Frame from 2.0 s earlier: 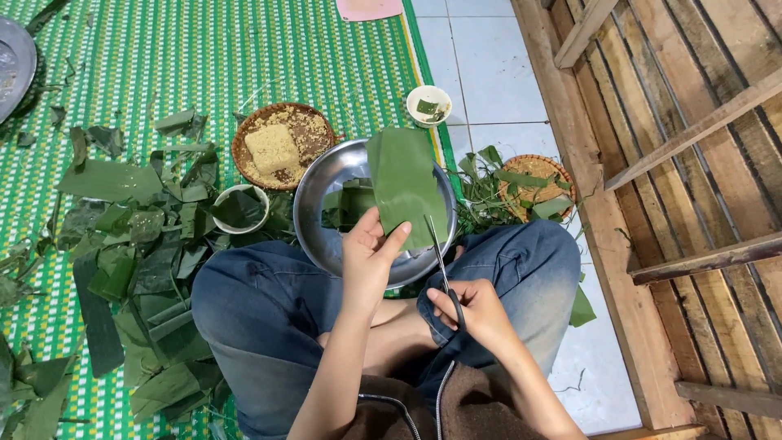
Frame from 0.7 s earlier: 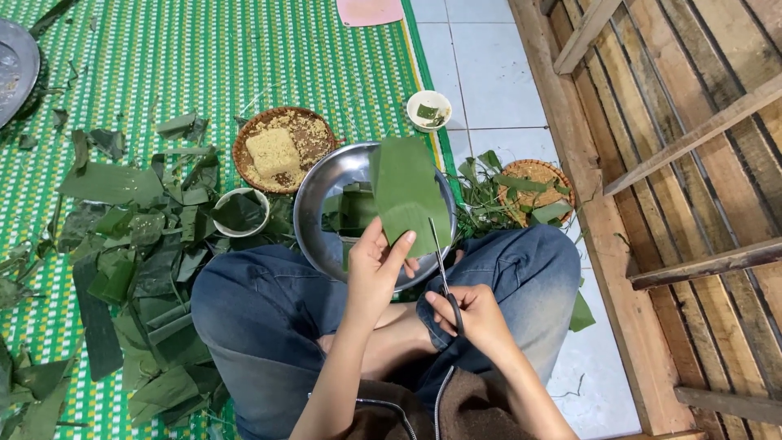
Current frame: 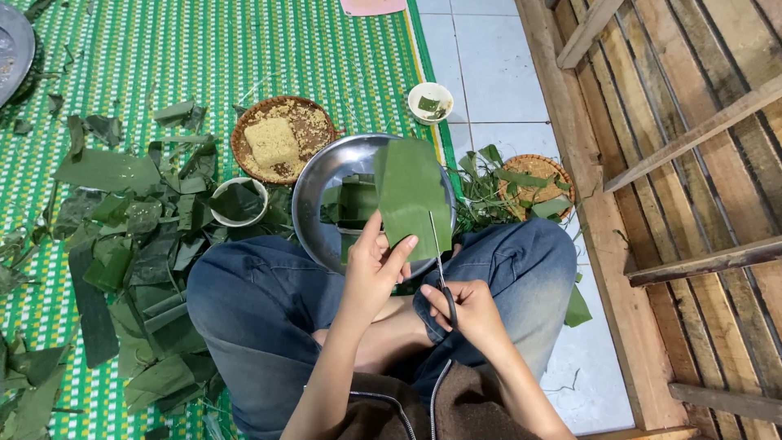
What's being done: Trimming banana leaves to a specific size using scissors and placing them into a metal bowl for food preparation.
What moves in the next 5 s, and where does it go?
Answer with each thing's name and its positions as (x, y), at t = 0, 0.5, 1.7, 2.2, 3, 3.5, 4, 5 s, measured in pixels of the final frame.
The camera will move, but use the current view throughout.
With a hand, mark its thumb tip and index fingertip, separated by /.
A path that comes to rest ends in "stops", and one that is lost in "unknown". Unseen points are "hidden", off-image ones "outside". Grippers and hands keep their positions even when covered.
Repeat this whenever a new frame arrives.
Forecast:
black-handled scissors: (441, 274) (452, 272) (480, 229) (521, 221) (523, 206) (501, 223) (507, 214) (437, 251)
green banana leaf piece: (412, 199) (432, 218) (462, 224) (483, 190) (401, 215) (399, 244) (378, 229) (376, 219)
left hand: (411, 242)/(396, 203) (429, 266)/(409, 221) (453, 272)/(460, 232) (463, 224)/(467, 204) (351, 226)/(356, 223) (348, 245)/(348, 233) (330, 238)/(340, 233) (332, 236)/(337, 226)
right hand: (423, 287)/(432, 315) (434, 286)/(437, 310) (466, 252)/(460, 261) (520, 197)/(492, 218) (483, 204)/(487, 203) (468, 240)/(453, 242) (472, 224)/(462, 224) (424, 268)/(428, 294)

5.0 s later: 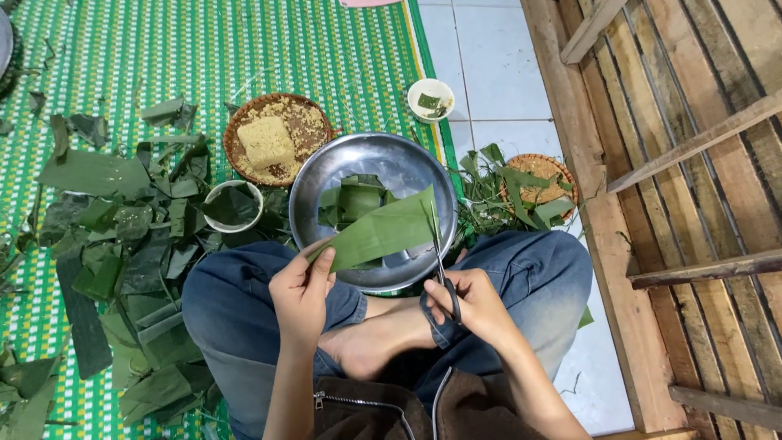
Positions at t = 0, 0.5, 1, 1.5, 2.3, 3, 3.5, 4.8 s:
black-handled scissors: (440, 265) (443, 266) (445, 263) (463, 256) (516, 245) (466, 264) (414, 287) (417, 293)
green banana leaf piece: (376, 233) (378, 235) (383, 234) (409, 239) (445, 251) (345, 241) (336, 236) (338, 238)
left hand: (330, 252)/(335, 241) (331, 252)/(336, 242) (333, 253)/(338, 240) (362, 247)/(367, 237) (417, 234)/(419, 230) (365, 246)/(365, 245) (364, 249)/(359, 243) (364, 241)/(362, 245)
right hand: (426, 283)/(430, 310) (429, 285)/(435, 309) (430, 283)/(438, 310) (445, 273)/(447, 298) (496, 248)/(492, 228) (436, 274)/(436, 274) (407, 326)/(429, 337) (411, 319)/(435, 335)

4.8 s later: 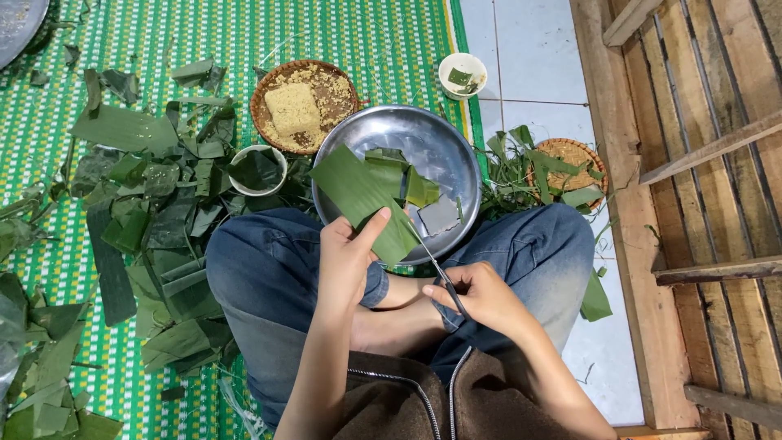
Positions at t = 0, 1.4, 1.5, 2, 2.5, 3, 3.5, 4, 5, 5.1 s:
black-handled scissors: (437, 268) (438, 265) (439, 265) (443, 265) (445, 265) (447, 265) (451, 266) (534, 214) (458, 261) (458, 261)
green banana leaf piece: (364, 204) (367, 204) (366, 208) (383, 212) (385, 212) (403, 222) (409, 222) (433, 238) (423, 220) (423, 220)
left hand: (391, 209)/(387, 213) (398, 221)/(391, 216) (398, 221)/(390, 213) (407, 230)/(398, 218) (408, 232)/(401, 222) (421, 244)/(418, 232) (428, 244)/(425, 234) (440, 261)/(438, 250) (441, 233)/(435, 228) (440, 232)/(435, 228)
right hand: (429, 292)/(452, 310) (427, 288)/(451, 310) (428, 290)/(451, 312) (432, 286)/(456, 308) (430, 284)/(454, 309) (436, 286)/(452, 306) (439, 284)/(453, 305) (512, 207)/(516, 249) (446, 286)/(448, 298) (445, 287)/(447, 298)

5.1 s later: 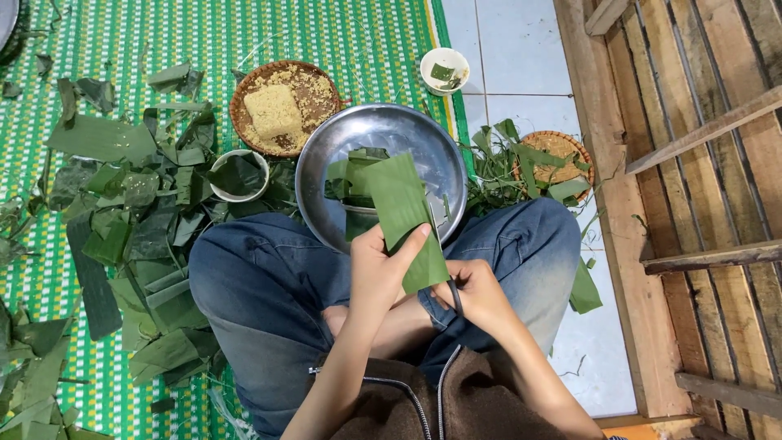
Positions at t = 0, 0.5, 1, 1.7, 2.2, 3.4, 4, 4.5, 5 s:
black-handled scissors: (445, 259) (444, 258) (447, 248) (585, 200) (445, 229) (458, 239) (455, 240) (461, 237) (483, 237)
green banana leaf piece: (407, 220) (406, 220) (420, 229) (411, 226) (418, 229) (430, 237) (429, 237) (438, 245) (402, 249)
left hand: (425, 232)/(420, 227) (424, 232)/(421, 227) (435, 242)/(431, 235) (429, 236)/(424, 231) (436, 238)/(436, 238) (443, 249)/(441, 245) (444, 249)/(441, 247) (452, 261)/(448, 257) (408, 227)/(408, 232)
right hand: (433, 286)/(435, 297) (429, 282)/(440, 297) (428, 275)/(447, 292) (572, 192)/(530, 197) (423, 270)/(430, 276) (437, 267)/(447, 277) (441, 266)/(454, 285) (441, 252)/(444, 277) (458, 242)/(458, 274)

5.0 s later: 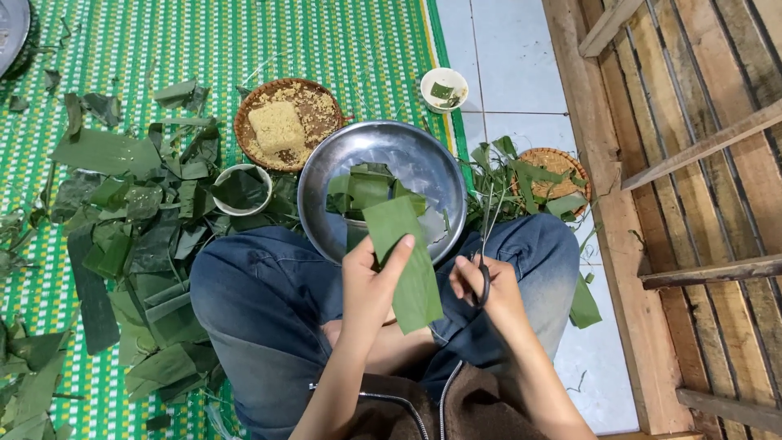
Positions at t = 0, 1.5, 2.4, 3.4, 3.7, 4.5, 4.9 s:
black-handled scissors: (483, 251) (434, 260) (443, 256) (463, 255) (428, 289) (430, 284) (430, 281)
green banana leaf piece: (404, 263) (405, 264) (419, 268) (370, 207) (358, 197) (368, 202) (369, 202)
left hand: (410, 240)/(410, 246) (418, 241)/(421, 243) (436, 248)/(435, 248) (387, 217)/(385, 223) (379, 209)/(375, 214) (389, 216)/(383, 217) (390, 218)/(385, 216)
right hand: (459, 256)/(459, 287) (422, 289)/(435, 297) (423, 270)/(436, 294) (439, 268)/(444, 292) (416, 316)/(431, 338) (413, 309)/(429, 327) (413, 306)/(431, 327)

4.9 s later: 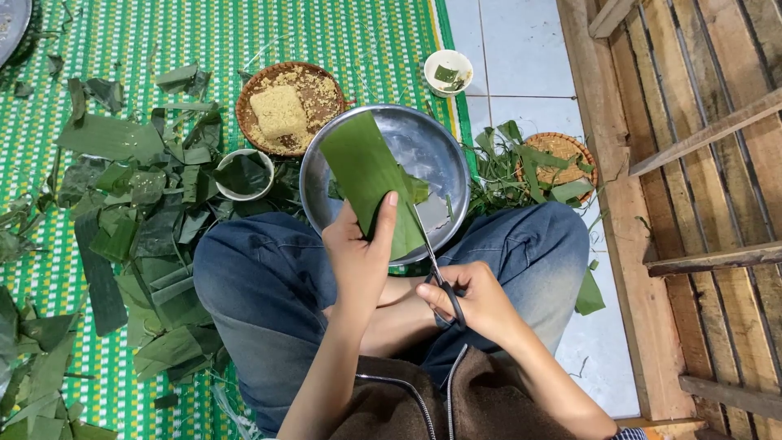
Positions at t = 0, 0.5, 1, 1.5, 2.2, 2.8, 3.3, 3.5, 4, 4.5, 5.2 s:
black-handled scissors: (435, 266) (435, 266) (436, 264) (441, 257) (444, 252) (452, 245) (461, 243) (466, 237) (503, 251) (447, 254) (465, 242)
green banana leaf piece: (373, 185) (371, 186) (377, 191) (397, 204) (408, 208) (422, 217) (435, 224) (437, 225) (414, 216) (420, 222) (444, 236)
left hand: (394, 201)/(389, 200) (392, 201)/(387, 202) (398, 204)/(392, 207) (421, 219)/(414, 219) (428, 225)/(425, 221) (442, 235)/(440, 232) (452, 242)/(448, 236) (451, 244)/(448, 238) (418, 223)/(424, 237) (425, 225)/(429, 246) (451, 239)/(449, 264)
right hand: (417, 291)/(435, 312) (416, 286)/(435, 310) (415, 284)/(433, 308) (423, 280)/(434, 302) (429, 278)/(437, 295) (430, 271)/(444, 291) (435, 261)/(451, 287) (446, 252)/(462, 280) (479, 254)/(482, 289) (426, 276)/(437, 302) (441, 254)/(451, 284)

